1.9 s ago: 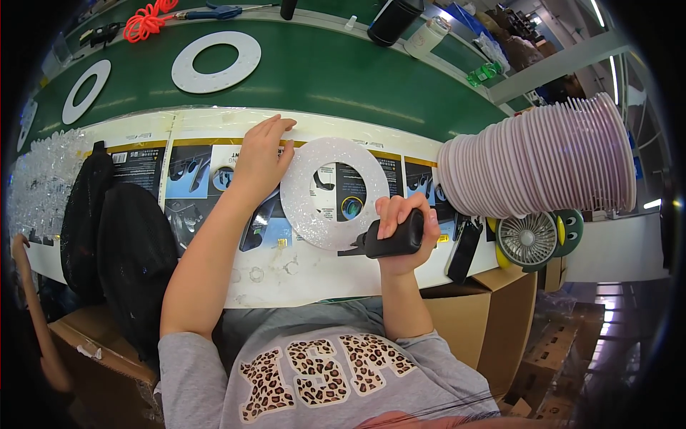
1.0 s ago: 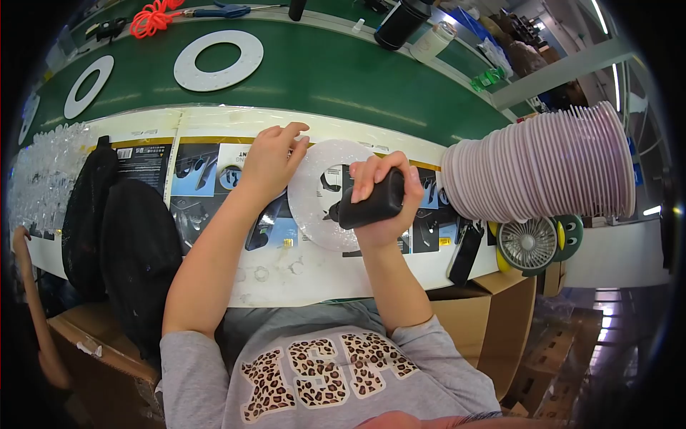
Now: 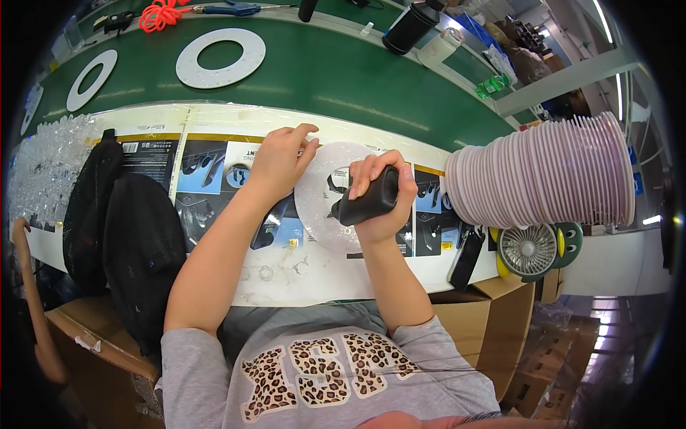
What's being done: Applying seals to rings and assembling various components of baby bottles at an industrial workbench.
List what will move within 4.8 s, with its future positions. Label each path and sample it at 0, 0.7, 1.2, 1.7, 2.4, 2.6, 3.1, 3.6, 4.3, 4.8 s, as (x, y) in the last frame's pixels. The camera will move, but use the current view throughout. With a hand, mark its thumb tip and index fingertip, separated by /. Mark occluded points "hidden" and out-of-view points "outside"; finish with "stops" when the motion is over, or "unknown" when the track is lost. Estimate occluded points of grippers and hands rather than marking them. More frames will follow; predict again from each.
black glue bottle with nozzle: (369, 198) (342, 204) (339, 205) (338, 203) (394, 177) (389, 164) (376, 170) (382, 165) (375, 165) (387, 172)
right hand: (409, 165)/(377, 177) (377, 163)/(346, 182) (369, 164)/(341, 182) (370, 161)/(341, 180) (429, 155)/(412, 158) (423, 153)/(402, 146) (417, 139)/(398, 139) (409, 138)/(394, 136) (403, 134)/(384, 126) (421, 146)/(406, 133)

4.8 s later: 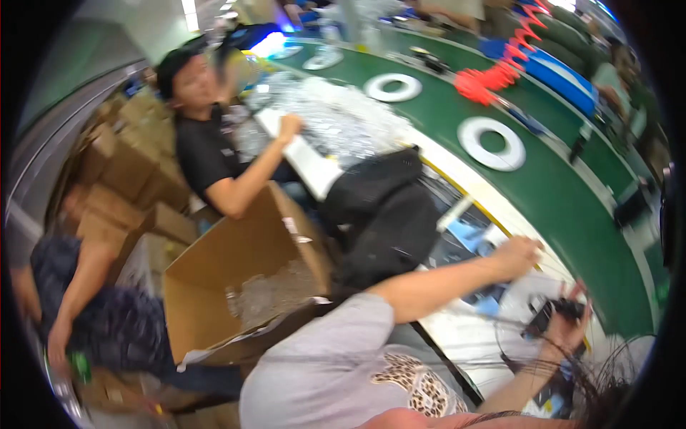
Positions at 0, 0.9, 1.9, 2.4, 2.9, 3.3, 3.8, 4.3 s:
black glue bottle with nozzle: (557, 312) (560, 300) (549, 295) (548, 294) (550, 295) (551, 301) (540, 292) (538, 291)
right hand: (587, 304)/(585, 291) (557, 288)/(581, 294) (533, 281)/(563, 283) (532, 280)/(561, 282) (534, 281)/(565, 284) (538, 286)/(569, 292) (525, 279)/(556, 281) (521, 277)/(554, 279)

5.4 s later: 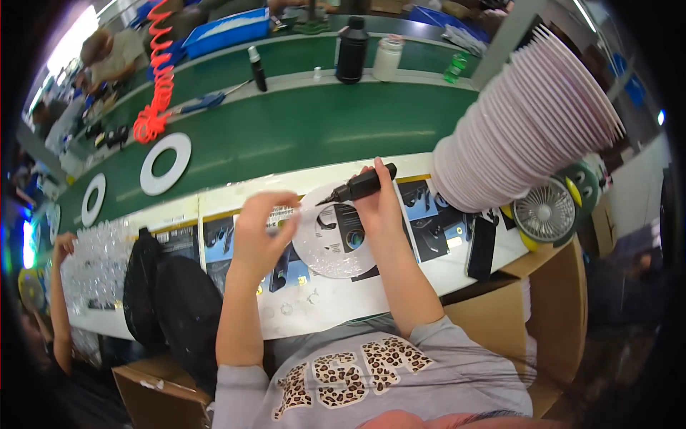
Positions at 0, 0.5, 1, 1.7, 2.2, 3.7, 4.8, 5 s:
black glue bottle with nozzle: (363, 184) (388, 177) (398, 172) (380, 165) (375, 162) (350, 158) (404, 167) (416, 180)
flat white plastic ring: (340, 230) (331, 232) (304, 168) (280, 117) stops
small stack of white plastic rings: hidden (582, 83) (582, 83) (582, 83) (582, 83) (599, 71) (345, 243) (343, 248)
left hand: (293, 218)/(288, 195) (325, 286)/(337, 260) (312, 225)/(330, 192) (304, 187)/(313, 164) (512, 114)/(546, 64) (585, 94)/(607, 63) (308, 290)/(351, 256) (312, 277)/(348, 261)
right hand: (378, 161)/(379, 166) (418, 168)/(393, 162) (432, 165)/(405, 160) (408, 165)/(388, 156) (401, 161)/(380, 158) (377, 150)/(359, 157) (435, 162)/(418, 163) (442, 169)/(426, 169)

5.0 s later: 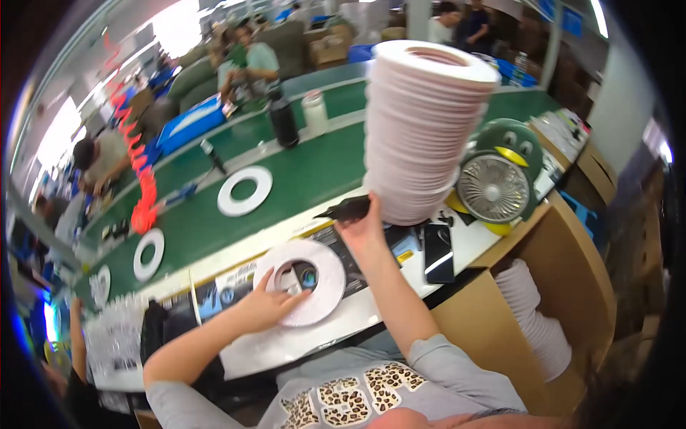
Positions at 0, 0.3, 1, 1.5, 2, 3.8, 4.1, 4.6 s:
black glue bottle with nozzle: (350, 209) (332, 205) (280, 197) (269, 207) (273, 211) (278, 210) (277, 210) (282, 219)
left hand: (282, 312)/(307, 293) (278, 319)/(300, 284) (275, 224)/(266, 204) (271, 225)/(263, 211) (272, 230)/(266, 217) (278, 227)/(273, 216) (278, 228)/(271, 215) (281, 238)/(275, 223)
right hand: (371, 192)/(357, 197) (347, 177)/(340, 182) (266, 193)/(279, 176) (261, 214)/(266, 187) (266, 221)/(268, 200) (270, 220)/(273, 200) (270, 221)/(272, 199) (274, 229)/(276, 207)

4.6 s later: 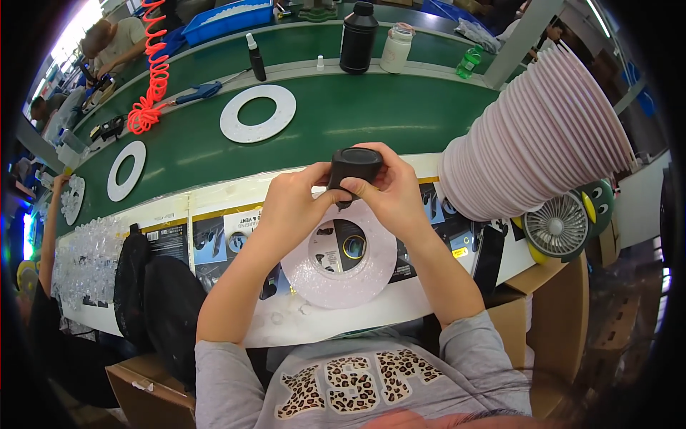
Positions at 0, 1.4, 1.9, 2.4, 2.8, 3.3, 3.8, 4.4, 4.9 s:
black glue bottle with nozzle: (353, 172) (340, 176) (340, 177) (385, 186) (386, 190) (392, 184) (412, 184) (406, 186) (402, 191)
left hand: (342, 196)/(337, 172) (328, 199)/(324, 175) (327, 199)/(322, 178) (365, 207)/(364, 186) (367, 209)/(365, 189) (377, 211)/(370, 184) (391, 208)/(391, 179) (393, 213)/(390, 175) (385, 210)/(384, 181)
right hand: (342, 183)/(350, 153) (327, 189)/(336, 158) (328, 188)/(337, 159) (370, 201)/(382, 167) (373, 204)/(385, 171) (383, 196)/(393, 167) (409, 185)/(415, 159) (396, 199)/(406, 171) (394, 196)/(398, 176)

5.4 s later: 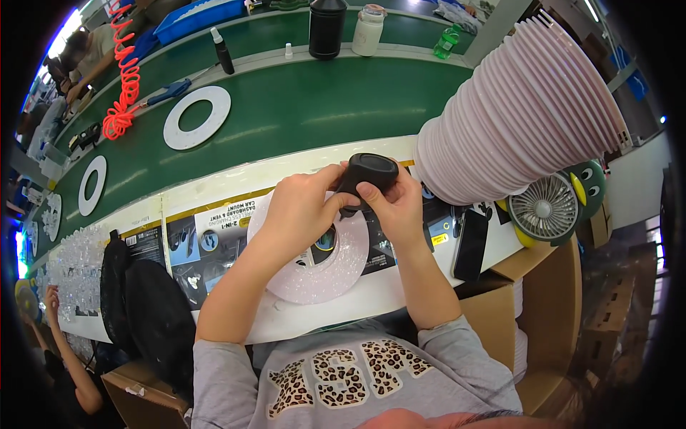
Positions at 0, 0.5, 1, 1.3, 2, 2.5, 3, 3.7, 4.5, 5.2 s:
black glue bottle with nozzle: (367, 178) (377, 176) (383, 168) (382, 168) (380, 168) (378, 167) (382, 168) (381, 213) (385, 213) (400, 228)
left hand: (347, 197)/(345, 171) (356, 198)/(354, 169) (359, 185)/(358, 167) unknown
right hand: (357, 184)/(361, 163) (366, 183)/(369, 162) (372, 174)/(378, 156) (371, 175)/(377, 156) (366, 176)/(375, 152) (366, 174)/(373, 153) (369, 179)/(377, 151) (367, 227)/(374, 197) (372, 229)/(379, 195) (387, 240)/(396, 209)

